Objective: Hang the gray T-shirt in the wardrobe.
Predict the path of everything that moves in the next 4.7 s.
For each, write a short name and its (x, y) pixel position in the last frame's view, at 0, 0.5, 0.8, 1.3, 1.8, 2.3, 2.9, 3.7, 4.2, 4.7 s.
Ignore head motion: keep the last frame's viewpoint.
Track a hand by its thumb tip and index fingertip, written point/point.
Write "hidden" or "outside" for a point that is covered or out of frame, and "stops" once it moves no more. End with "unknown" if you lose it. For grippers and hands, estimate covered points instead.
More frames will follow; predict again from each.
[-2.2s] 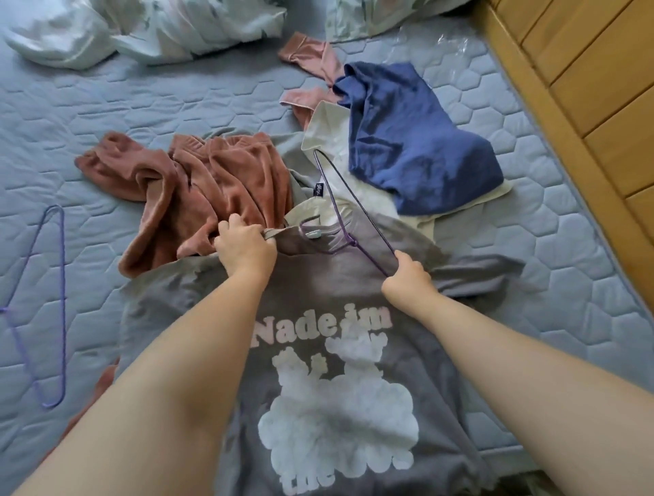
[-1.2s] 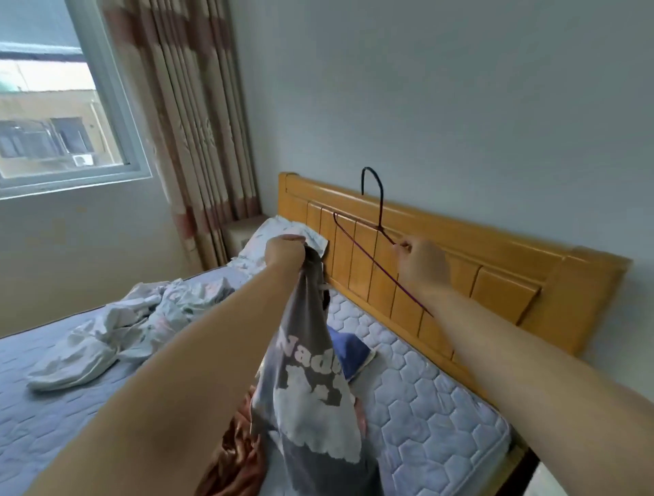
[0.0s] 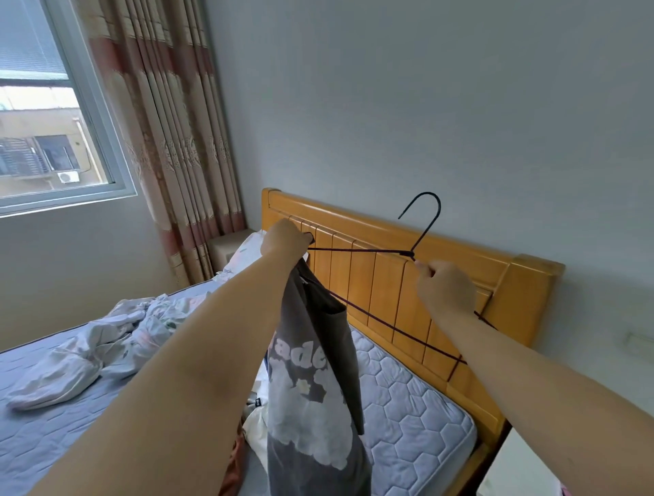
gray printed T-shirt: (315, 389) (290, 375) (292, 365) (285, 368) (274, 343) (303, 349) (305, 362) (344, 355) (325, 368) (334, 363)
dark purple wire hanger: (401, 276) (394, 272) (385, 265) (360, 263) (358, 235) (380, 274) (395, 270) (431, 254) (432, 289) (418, 260)
left hand: (303, 237)/(295, 245) (282, 234)/(272, 246) (322, 216)/(305, 239) (337, 233)/(342, 223) (269, 225)/(266, 232) (281, 219)/(288, 223) (320, 257)/(319, 245) (255, 294)/(262, 300) (287, 249)/(295, 258) (299, 258)/(302, 263)
right hand: (422, 261)/(423, 288) (414, 258)/(411, 279) (400, 254)/(394, 273) (373, 251)/(374, 276) (376, 221)/(376, 233) (325, 235)/(334, 252) (327, 252)/(326, 255) (354, 239)/(356, 252) (356, 254)/(361, 267) (340, 251)/(344, 264)

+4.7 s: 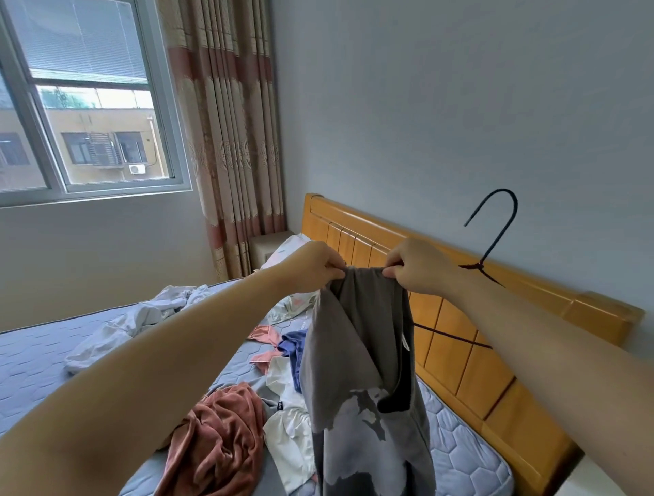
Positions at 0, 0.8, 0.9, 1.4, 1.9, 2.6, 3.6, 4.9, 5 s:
gray printed T-shirt: (366, 387) (364, 384) (370, 385) (372, 393) (341, 395) (341, 398) (342, 365) (345, 405) (351, 405)
dark purple wire hanger: (470, 288) (479, 307) (483, 305) (468, 310) (460, 316) (430, 304) (389, 224) (304, 282) (309, 286)
left hand: (339, 271)/(343, 276) (321, 294)/(325, 288) (301, 289)/(308, 293) (354, 280)/(348, 292) (324, 281)/(317, 293) (357, 279)/(356, 289) (338, 233)/(341, 245) (265, 299)/(261, 310) (266, 302)/(264, 312)
right hand: (384, 269)/(387, 283) (391, 275)/(395, 284) (393, 278)/(397, 288) (379, 284)/(390, 294) (401, 289)/(410, 302) (366, 279)/(366, 282) (377, 333)/(371, 336) (437, 330)/(428, 330) (442, 322)/(435, 324)

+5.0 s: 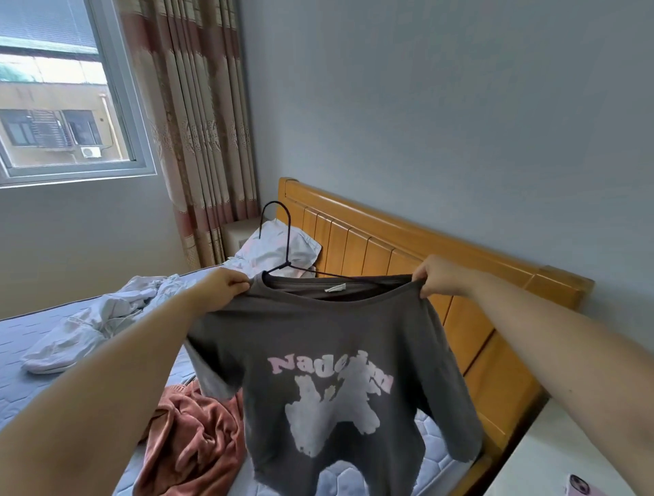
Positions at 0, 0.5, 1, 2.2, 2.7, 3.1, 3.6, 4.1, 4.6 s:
gray printed T-shirt: (335, 380) (334, 360) (340, 365) (360, 363) (350, 348) (346, 350) (367, 363) (407, 357) (440, 384)
dark purple wire hanger: (289, 268) (331, 268) (327, 240) (352, 225) (325, 198) (324, 208) (356, 228) (420, 213) (457, 240)
left hand: (246, 285)/(244, 295) (286, 272)/(286, 282) (284, 250)/(287, 259) (298, 240)/(298, 253) (275, 219)/(280, 229) (272, 229)/(277, 239) (303, 242)/(307, 248) (303, 281)/(301, 278) (388, 264)/(386, 246)
right hand: (419, 297)/(413, 299) (388, 252)/(372, 257) (393, 237)/(395, 260) (392, 224)/(390, 242) (432, 251)/(433, 243) (472, 285)/(490, 266) (413, 233)/(419, 252) (479, 227)/(481, 246) (526, 257)/(525, 277)

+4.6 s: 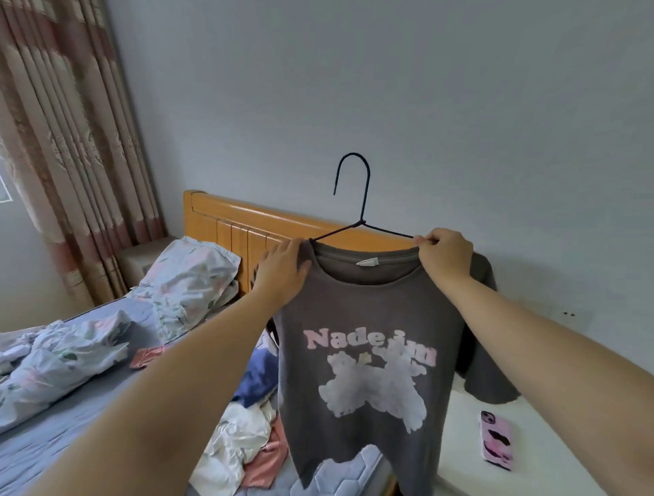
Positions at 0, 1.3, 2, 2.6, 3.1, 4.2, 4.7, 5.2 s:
left hand: (303, 259)/(300, 243) outside unknown

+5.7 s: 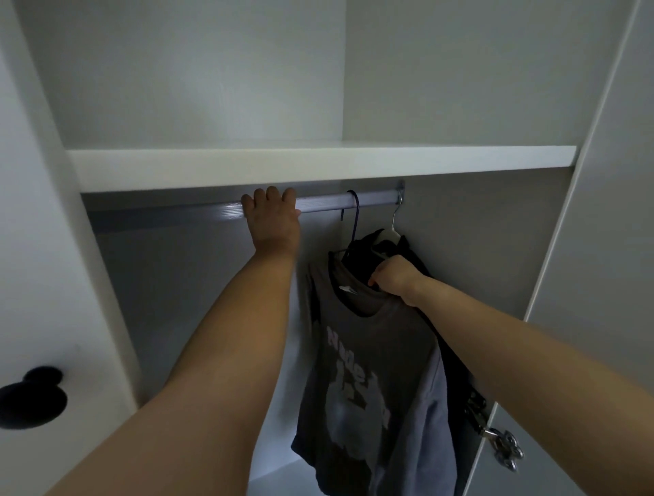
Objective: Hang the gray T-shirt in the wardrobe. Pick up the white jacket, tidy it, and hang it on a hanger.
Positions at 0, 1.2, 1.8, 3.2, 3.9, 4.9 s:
gray printed T-shirt: (373, 378) (369, 431) (306, 433) hidden hidden hidden
left hand: (291, 205)/(282, 198) (341, 312)/(337, 267) outside/(488, 451) unknown
right hand: (375, 279)/(375, 276) (378, 334)/(378, 305) outside unknown

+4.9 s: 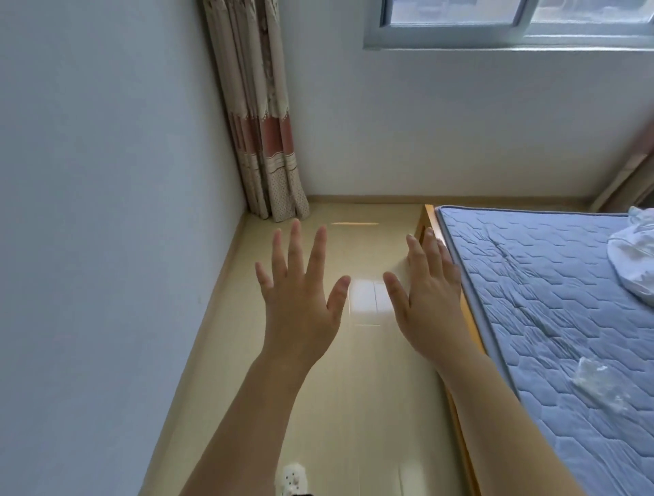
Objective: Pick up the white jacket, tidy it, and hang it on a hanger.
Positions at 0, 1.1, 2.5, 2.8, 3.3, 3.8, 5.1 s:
white jacket: (634, 258) (634, 258) (634, 258) (634, 258) (634, 258) (634, 258) outside
left hand: (344, 272)/(322, 227) (392, 83)/(394, 65) (577, 87)/(595, 76) (633, 97)/outside outside outside outside
right hand: (388, 271)/(410, 233) (405, 77)/(417, 70) (584, 94)/(602, 92) (634, 108)/outside outside outside outside

